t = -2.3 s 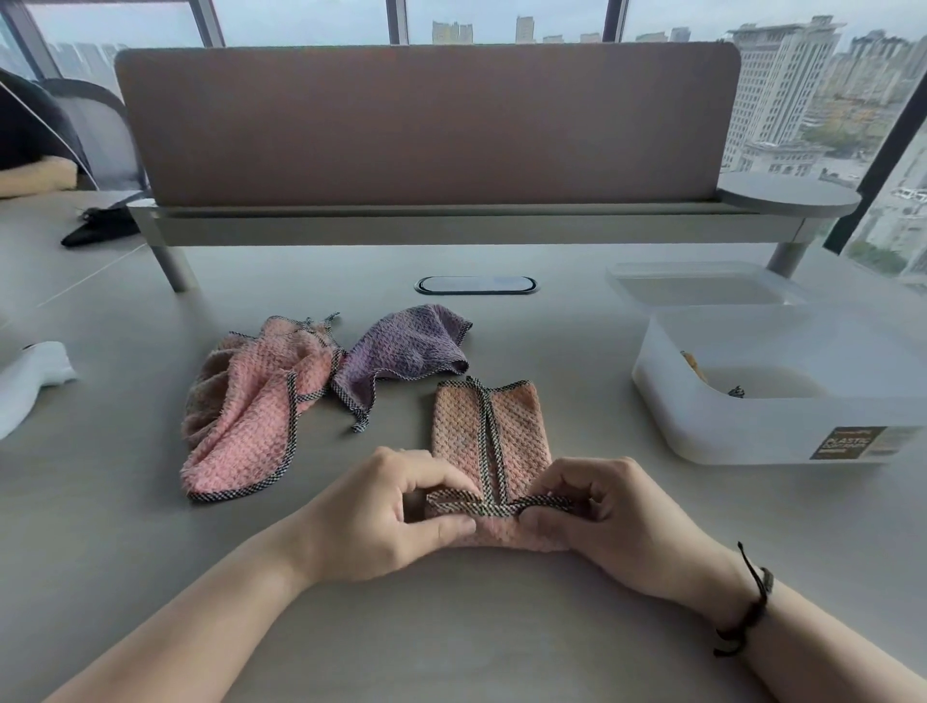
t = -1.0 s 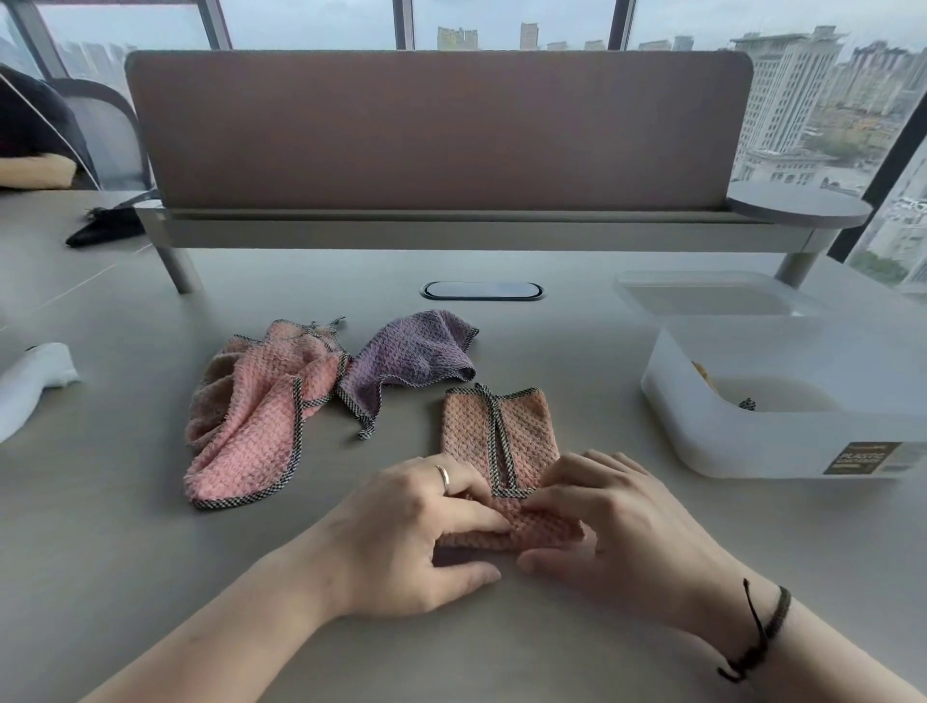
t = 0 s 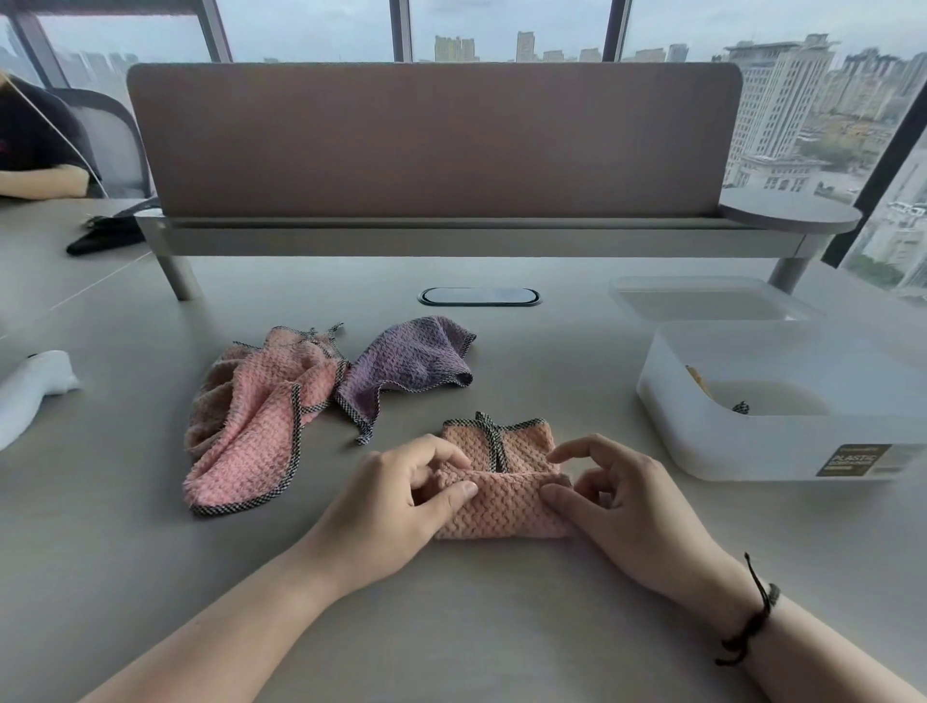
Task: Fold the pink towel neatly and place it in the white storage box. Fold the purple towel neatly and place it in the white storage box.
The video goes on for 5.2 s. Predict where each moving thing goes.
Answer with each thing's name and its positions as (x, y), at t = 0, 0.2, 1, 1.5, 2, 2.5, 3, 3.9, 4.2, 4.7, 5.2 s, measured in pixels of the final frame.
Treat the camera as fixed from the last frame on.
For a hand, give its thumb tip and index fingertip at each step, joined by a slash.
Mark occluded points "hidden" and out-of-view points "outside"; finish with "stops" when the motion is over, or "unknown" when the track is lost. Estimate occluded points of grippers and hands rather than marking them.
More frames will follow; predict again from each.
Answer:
peach-pink towel with checkered trim: (500, 490) (500, 493) (496, 480) (495, 482) (498, 488) (495, 493) (489, 497) (759, 364) (746, 400) (720, 405) (660, 381)
left hand: (473, 484)/(465, 470) (476, 485)/(463, 470) (503, 564)/(534, 492) (478, 535)/(501, 466) (461, 473)/(462, 450) (459, 472)/(445, 454) (463, 460)/(451, 451) (802, 321)/(782, 280) (754, 368)/(766, 344) (717, 368)/(727, 371) (551, 303)/(556, 302)
right hand: (542, 494)/(551, 474) (544, 496)/(554, 481) (534, 499)/(535, 485) (530, 513)/(520, 492) (540, 478)/(543, 460) (532, 476)/(554, 469) (536, 494)/(568, 502) (777, 374)/(803, 339) (807, 410)/(768, 390) (768, 408)/(720, 392) (696, 327)/(686, 322)

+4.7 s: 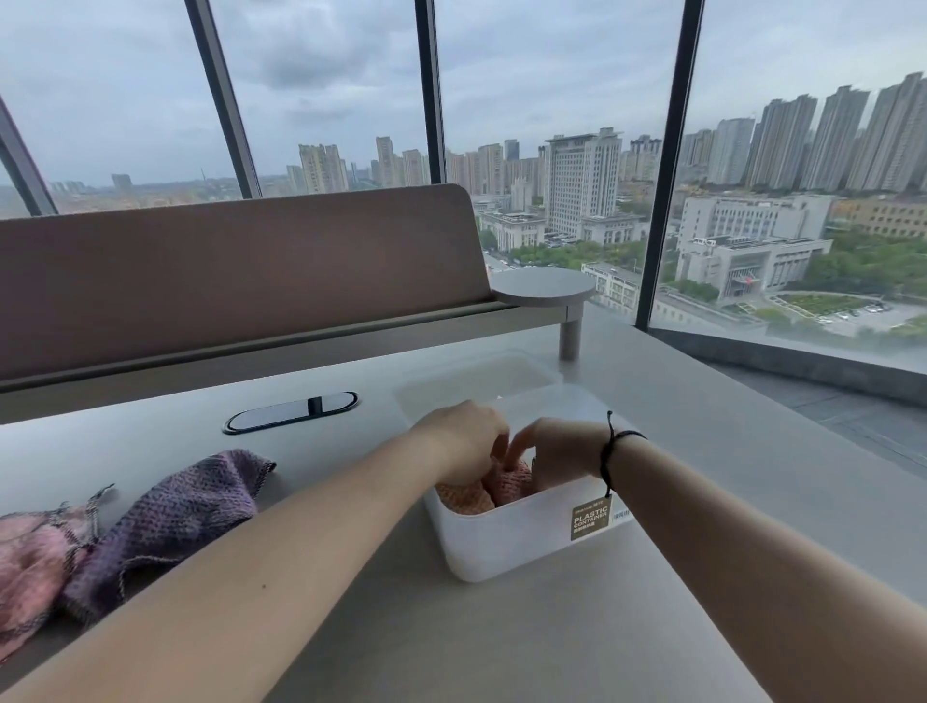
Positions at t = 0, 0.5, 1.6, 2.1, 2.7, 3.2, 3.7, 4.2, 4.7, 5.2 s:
peach-pink towel with checkered trim: (508, 483) (449, 475) stops
purple towel with checkered trim: (174, 522) (174, 522) (203, 589) (134, 618) outside outside outside outside outside outside
left hand: (490, 450)/(505, 449) (297, 433)/(303, 429) (58, 618)/(65, 605) outside (81, 650)/(28, 697) (65, 639)/(60, 598) outside (42, 700)/(32, 701) outside (53, 682)/(76, 636)
right hand: (536, 480)/(503, 470) (450, 421)/(447, 415) (230, 627)/(247, 621) (232, 597)/(246, 597) (275, 609)/(278, 591) (273, 567)/(255, 556) (302, 605)/(260, 619) (298, 677)/(272, 695) (232, 701)/(300, 694) (250, 683)/(259, 605)

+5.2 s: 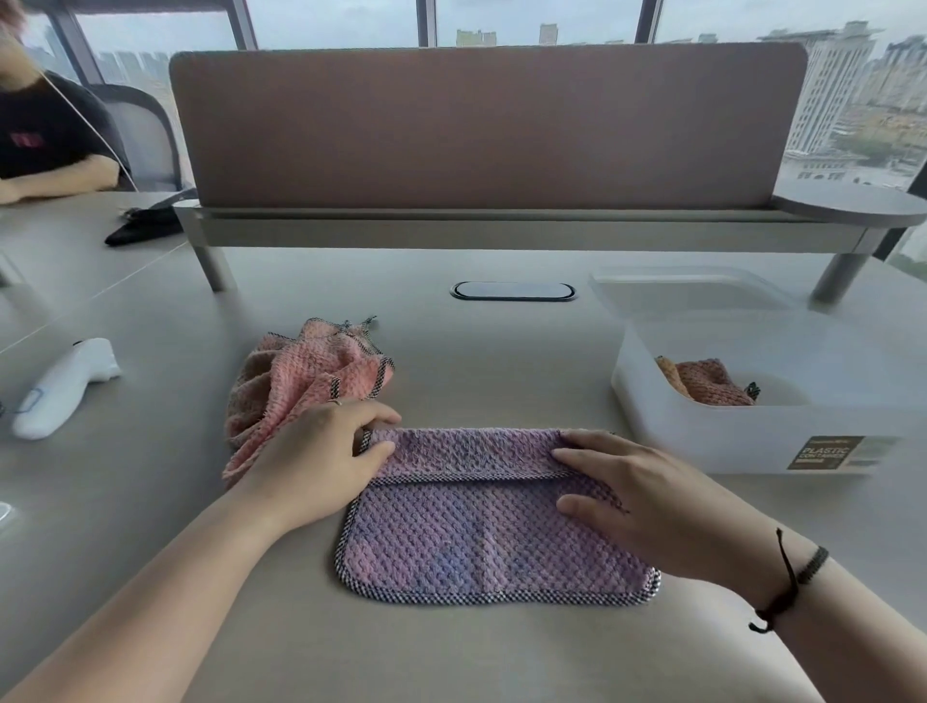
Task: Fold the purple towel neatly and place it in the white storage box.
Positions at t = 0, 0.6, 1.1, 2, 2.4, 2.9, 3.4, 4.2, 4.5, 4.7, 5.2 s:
purple towel with checkered trim: (488, 513) (486, 512) (487, 524) (490, 516) (494, 507) (493, 491) (489, 473) (489, 495) (492, 494) (492, 493) (473, 511)
left hand: (393, 442)/(403, 416) (381, 420)/(389, 418) (403, 435)/(378, 446) (490, 557)/(489, 437) (491, 535)/(484, 418) (501, 619)/(470, 551) (417, 475)/(435, 464) (402, 445)/(410, 437) (403, 430)/(412, 418) (400, 433)/(405, 429) (493, 516)/(463, 413)
right hand: (557, 494)/(544, 439) (559, 465)/(548, 428) (575, 456)/(555, 442) (521, 517)/(517, 428) (525, 522)/(521, 457) (496, 556)/(519, 555) (558, 505)/(531, 463) (529, 574)/(512, 551) (556, 557)/(544, 544) (558, 554)/(555, 556) (506, 622)/(482, 599)

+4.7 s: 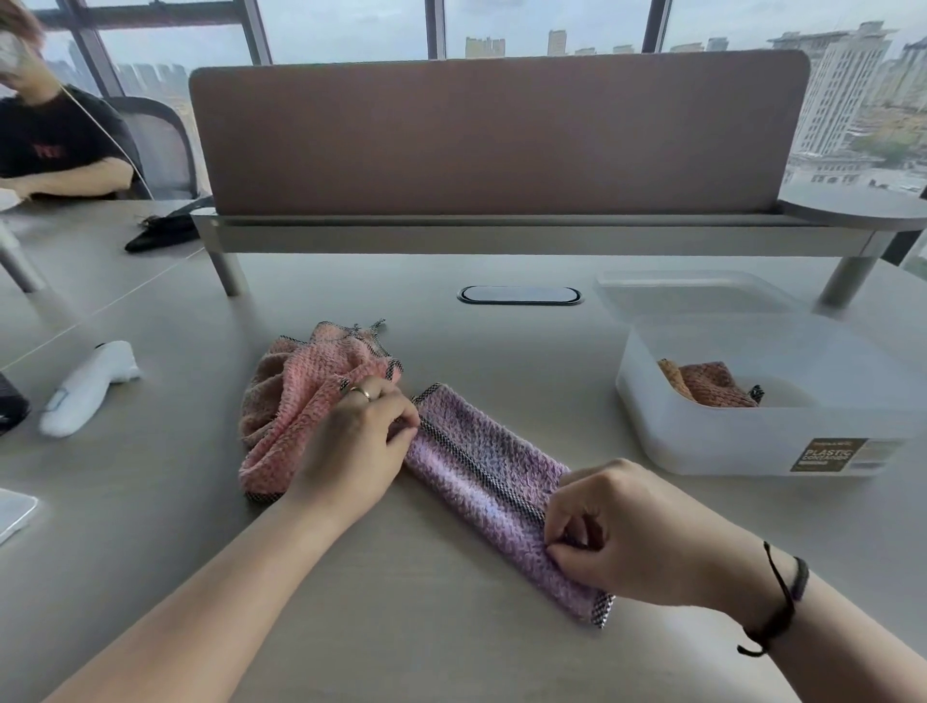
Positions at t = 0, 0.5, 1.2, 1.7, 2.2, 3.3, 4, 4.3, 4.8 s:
purple towel with checkered trim: (497, 491) (478, 509) (489, 515) (488, 490) (494, 488) (489, 478) (490, 462) (496, 464) (498, 464)
left hand: (407, 433)/(412, 429) (497, 513)/(469, 414) (476, 505)/(449, 408) (490, 460)/(479, 405) (500, 551)/(491, 425) (465, 639)/(472, 552) (477, 502)/(478, 481) (462, 495)/(469, 487) (475, 499)/(466, 479)
right hand: (560, 551)/(558, 552) (508, 614)/(486, 592) (510, 587)/(496, 461) (500, 565)/(505, 447) (565, 604)/(501, 510) (542, 565)/(547, 559) (525, 519)/(524, 506) (515, 492)/(519, 481) (528, 513)/(519, 486)

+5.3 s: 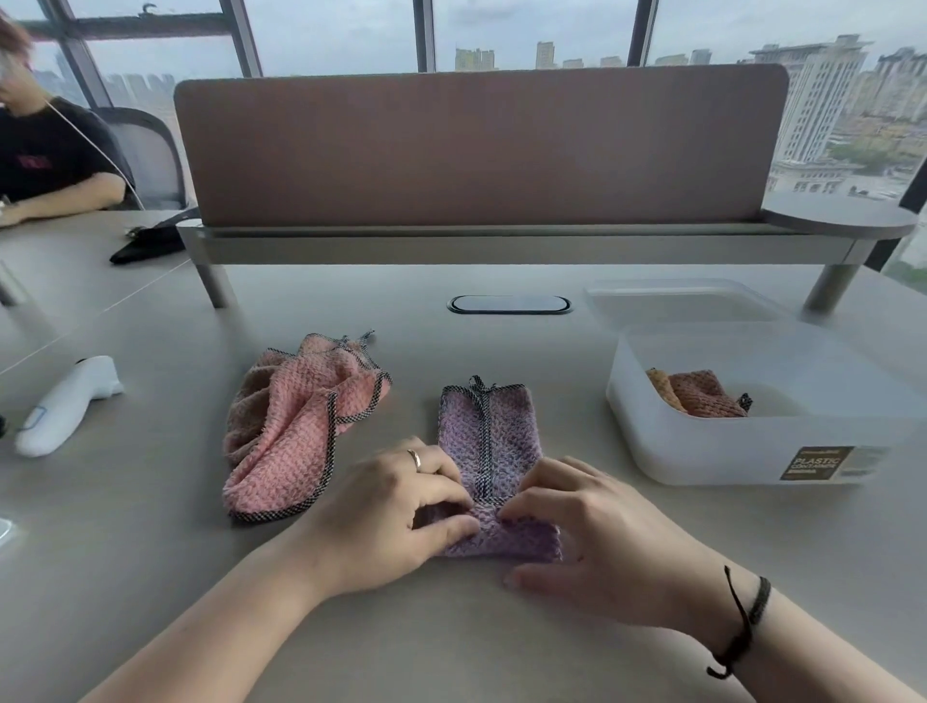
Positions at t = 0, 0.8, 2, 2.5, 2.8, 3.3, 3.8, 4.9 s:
purple towel with checkered trim: (491, 477) (491, 464) (492, 470) (494, 468) (501, 489) (501, 500) (506, 504) (780, 393)
left hand: (483, 520)/(476, 503) (467, 485)/(455, 489) (491, 548)/(500, 491) (452, 498)/(473, 462) (463, 477)/(460, 458) (471, 468)/(449, 447) (484, 479)/(446, 480) (769, 335)/(795, 354)
right hand: (504, 586)/(494, 521) (527, 504)/(527, 473) (503, 549)/(499, 491) (524, 520)/(513, 465) (529, 489)/(544, 464) (521, 476)/(549, 444) (527, 497)/(567, 490) (824, 396)/(803, 397)

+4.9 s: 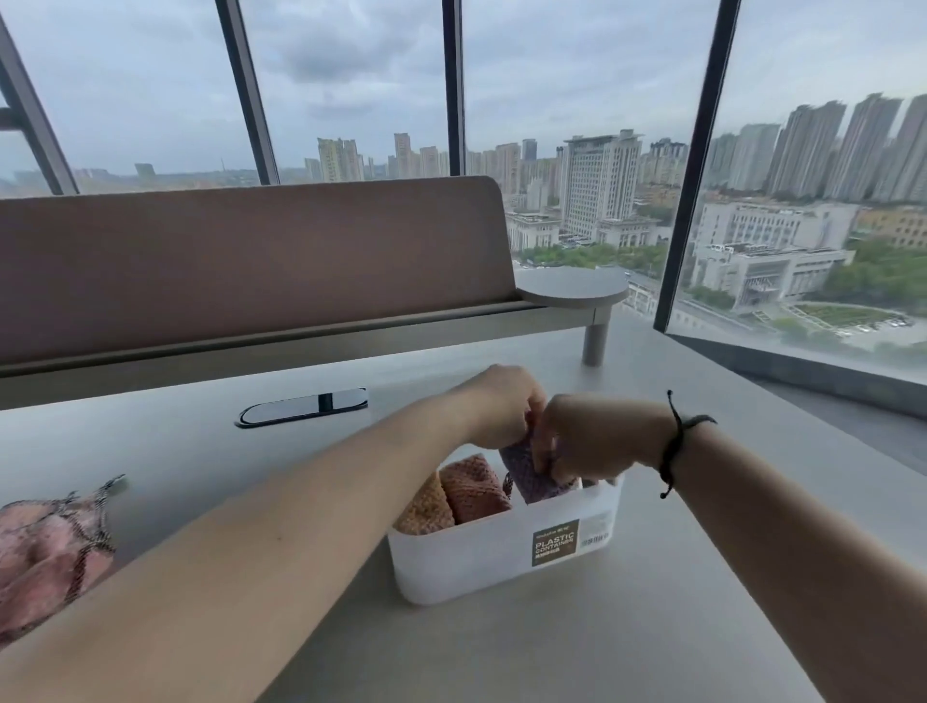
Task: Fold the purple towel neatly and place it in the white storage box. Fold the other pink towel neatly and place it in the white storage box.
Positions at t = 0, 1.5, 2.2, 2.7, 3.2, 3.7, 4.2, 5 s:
bright pink towel with checkered trim: (46, 558) (46, 558) (58, 583) (156, 572) (225, 580) (209, 629) (259, 697) (273, 663)
brownish beige towel: outside outside outside outside outside (42, 563) stops
left hand: (510, 415)/(526, 434) (263, 480)/(275, 503) (27, 654)/(13, 580) (61, 665)/(63, 622) (17, 691)/(14, 628) outside (83, 674)/(75, 621) (54, 614)/(50, 608)
right hand: (554, 471)/(545, 471) (289, 492)/(289, 497) (13, 690)/(3, 638) (121, 660)/(139, 658) (259, 638)/(246, 630) (192, 656)/(229, 648) (287, 566)/(299, 589) (297, 540)/(290, 549)

